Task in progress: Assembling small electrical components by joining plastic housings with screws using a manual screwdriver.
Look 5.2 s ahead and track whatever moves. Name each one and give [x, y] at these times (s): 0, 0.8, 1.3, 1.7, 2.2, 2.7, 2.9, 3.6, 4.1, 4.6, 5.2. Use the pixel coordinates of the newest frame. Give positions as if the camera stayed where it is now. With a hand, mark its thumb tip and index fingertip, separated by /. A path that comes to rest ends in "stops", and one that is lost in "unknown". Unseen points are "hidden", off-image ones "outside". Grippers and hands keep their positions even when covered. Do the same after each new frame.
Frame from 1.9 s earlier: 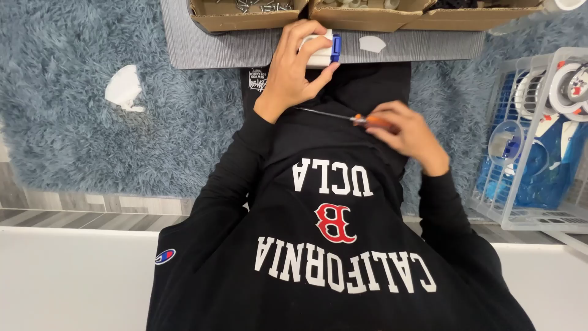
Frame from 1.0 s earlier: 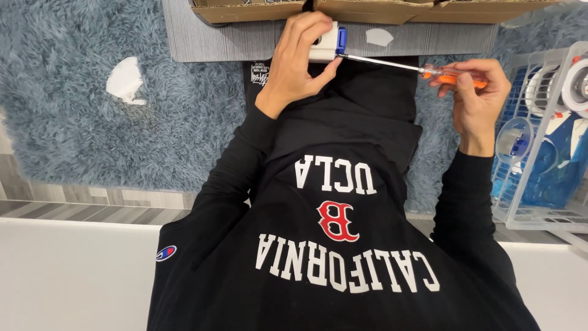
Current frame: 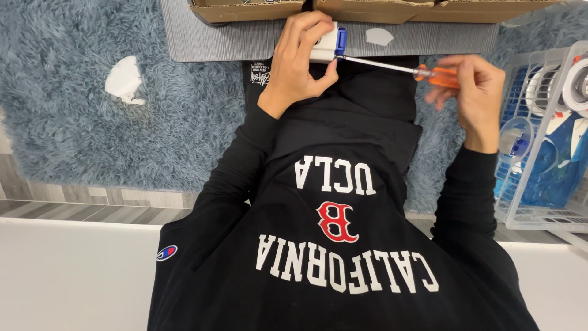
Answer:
orange-handled screwdriver: [417, 72] [418, 68] [419, 68] [423, 61] [421, 63] [422, 65] [417, 69] [422, 67] [422, 68] [423, 65] [425, 62]
right hand: [460, 58]/[441, 65] [454, 60]/[450, 63] [464, 51]/[444, 62] [451, 74]/[468, 57] [447, 75]/[468, 52] [452, 74]/[471, 55] [453, 57]/[443, 61] [457, 61]/[462, 60] [465, 56]/[458, 61] [467, 60]/[458, 51] [445, 82]/[463, 52]

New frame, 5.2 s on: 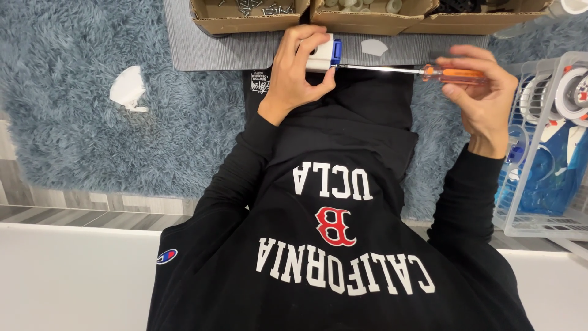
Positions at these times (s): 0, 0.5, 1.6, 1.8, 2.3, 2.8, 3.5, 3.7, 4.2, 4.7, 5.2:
orange-handled screwdriver: [421, 72] [431, 75] [439, 63] [436, 66] [429, 78] [426, 78] [419, 78] [419, 77] [420, 76] [421, 78] [417, 83]
left hand: [332, 68]/[328, 37] [340, 64]/[335, 36] [330, 80]/[330, 26] [323, 71]/[330, 26] [327, 71]/[333, 48] [331, 76]/[339, 46] stops
right hand: [441, 91]/[457, 63] [475, 74]/[472, 69] [482, 71]/[490, 62] [483, 70]/[489, 65] [480, 78]/[484, 73] [471, 77]/[477, 73] [450, 88]/[462, 75] [448, 90]/[460, 67] [449, 89]/[464, 69] [455, 76]/[461, 73] [456, 74]/[452, 79]

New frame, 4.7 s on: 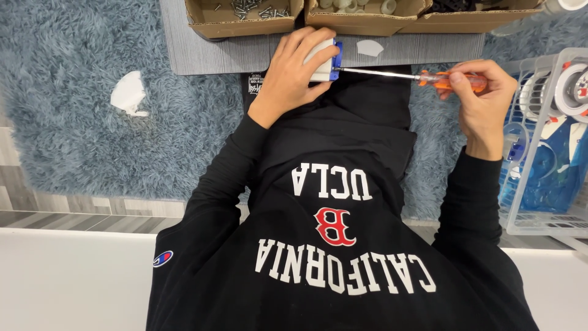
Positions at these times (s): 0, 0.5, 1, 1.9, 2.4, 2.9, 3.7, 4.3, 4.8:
small metal screw: [336, 69] [336, 68] [335, 67] [335, 66] [335, 66] [336, 67] [336, 67] [335, 68] [318, 52]
left hand: [327, 78]/[335, 50] [328, 76]/[335, 50] [328, 74]/[334, 47] [327, 74]/[334, 47] [327, 73]/[334, 46] [329, 73]/[335, 47] [331, 73]/[334, 46] [334, 83]/[334, 46] [340, 68]/[346, 46]
right hand: [452, 75]/[458, 72] [453, 73]/[449, 79] [449, 77]/[444, 66] [450, 82]/[458, 72] [452, 78]/[455, 74] [451, 72]/[450, 74] [451, 83]/[459, 76] [443, 91]/[451, 81] [453, 95]/[467, 94]

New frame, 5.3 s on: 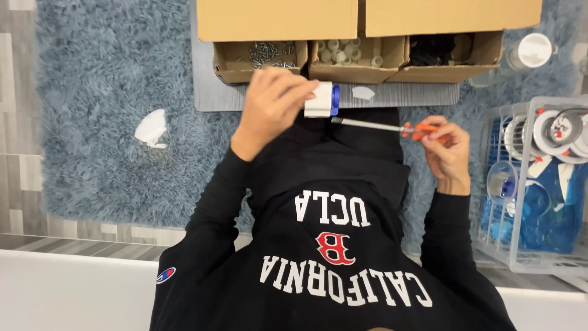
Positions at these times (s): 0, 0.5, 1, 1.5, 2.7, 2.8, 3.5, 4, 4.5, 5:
orange-handled screwdriver: [400, 130] [330, 160] [322, 160] [350, 161] [407, 124] [407, 124] [403, 119] [404, 116] [400, 120] [400, 114]
small metal screw: [298, 79] [272, 54] hidden hidden hidden hidden hidden hidden hidden hidden
left hand: [312, 90]/[317, 84] [275, 54]/[262, 62] [330, 111]/[321, 97] [329, 117]/[329, 77] [335, 113]/[333, 102] [335, 114]/[334, 102] [333, 115]/[339, 103] [330, 112]/[336, 101] stops
right hand: [425, 137]/[432, 137] [351, 162]/[351, 161] [342, 165]/[337, 157] [379, 156]/[374, 147] [444, 128]/[448, 122] [445, 126]/[449, 121] [425, 131]/[437, 119] [434, 116]/[444, 103] [431, 108]/[423, 114] [430, 118]/[431, 103]

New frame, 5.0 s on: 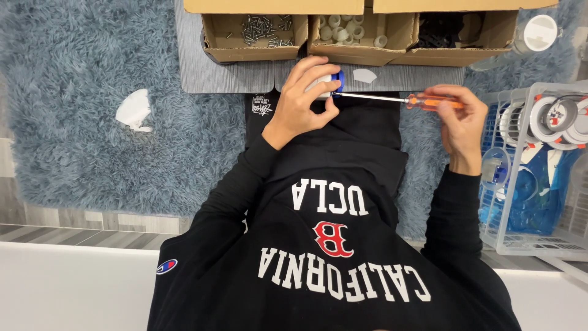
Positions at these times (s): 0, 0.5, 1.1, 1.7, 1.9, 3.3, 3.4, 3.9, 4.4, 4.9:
orange-handled screwdriver: [404, 100] [406, 101] [406, 102] [408, 106] [412, 105] [328, 153] [326, 154] [322, 152] [322, 151] [332, 151]
white plastic housing: [319, 85] [318, 86] [319, 86] [319, 86] [320, 86] [316, 82] [316, 82] [321, 84] [307, 83] [303, 81]
blue socket cover with black insert: [337, 83] [338, 83] [338, 83] [339, 84] [340, 83] [338, 84] [338, 84] [338, 85] [324, 77] [309, 86]
left hand: [330, 98]/[338, 85] [330, 97]/[337, 88] [330, 99]/[337, 90] [332, 98]/[338, 91] [335, 96]/[339, 88] [275, 42]/[269, 38] [306, 71]/[304, 62] [332, 97]/[347, 68] [336, 99]/[326, 61] [323, 104]/[307, 64]
right hand: [436, 105]/[438, 89] [434, 106]/[444, 91] [432, 110]/[442, 96] [441, 100]/[438, 103] [445, 101]/[443, 103] [349, 160]/[345, 149] [344, 159]/[341, 151] [327, 157]/[332, 152] [331, 158]/[334, 150] [343, 145]/[346, 135]

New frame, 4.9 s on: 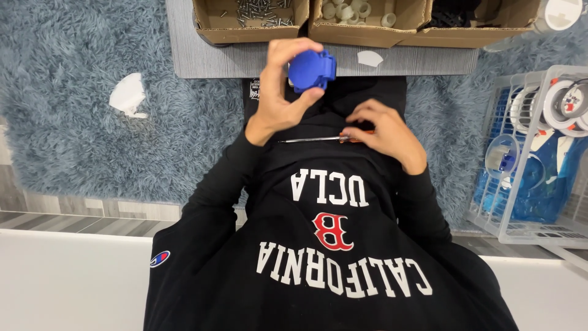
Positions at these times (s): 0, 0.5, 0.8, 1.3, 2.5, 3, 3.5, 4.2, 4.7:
orange-handled screwdriver: [334, 139] [339, 137] [339, 137] [339, 137] [339, 137] [336, 138] [381, 138] [412, 121] [415, 124]
blue socket cover with black insert: [311, 71] [339, 97] [339, 101] [338, 101] [338, 101] [316, 93] [306, 78] [315, 77] [318, 78]
left hand: [327, 90]/[309, 46] [331, 99]/[347, 69] [334, 102]/[353, 76] [331, 103]/[344, 81] [343, 134]/[326, 71] [334, 116]/[320, 73] [323, 94]/[307, 62] [323, 101]/[324, 77] [324, 103]/[302, 106]
right hand: [346, 132]/[349, 122] [351, 100]/[352, 82] [354, 102]/[351, 97] [359, 110]/[355, 109] [354, 118]/[356, 102] [354, 144]/[352, 131] [414, 141]/[420, 133] [457, 137]/[467, 123] [462, 139]/[471, 128]

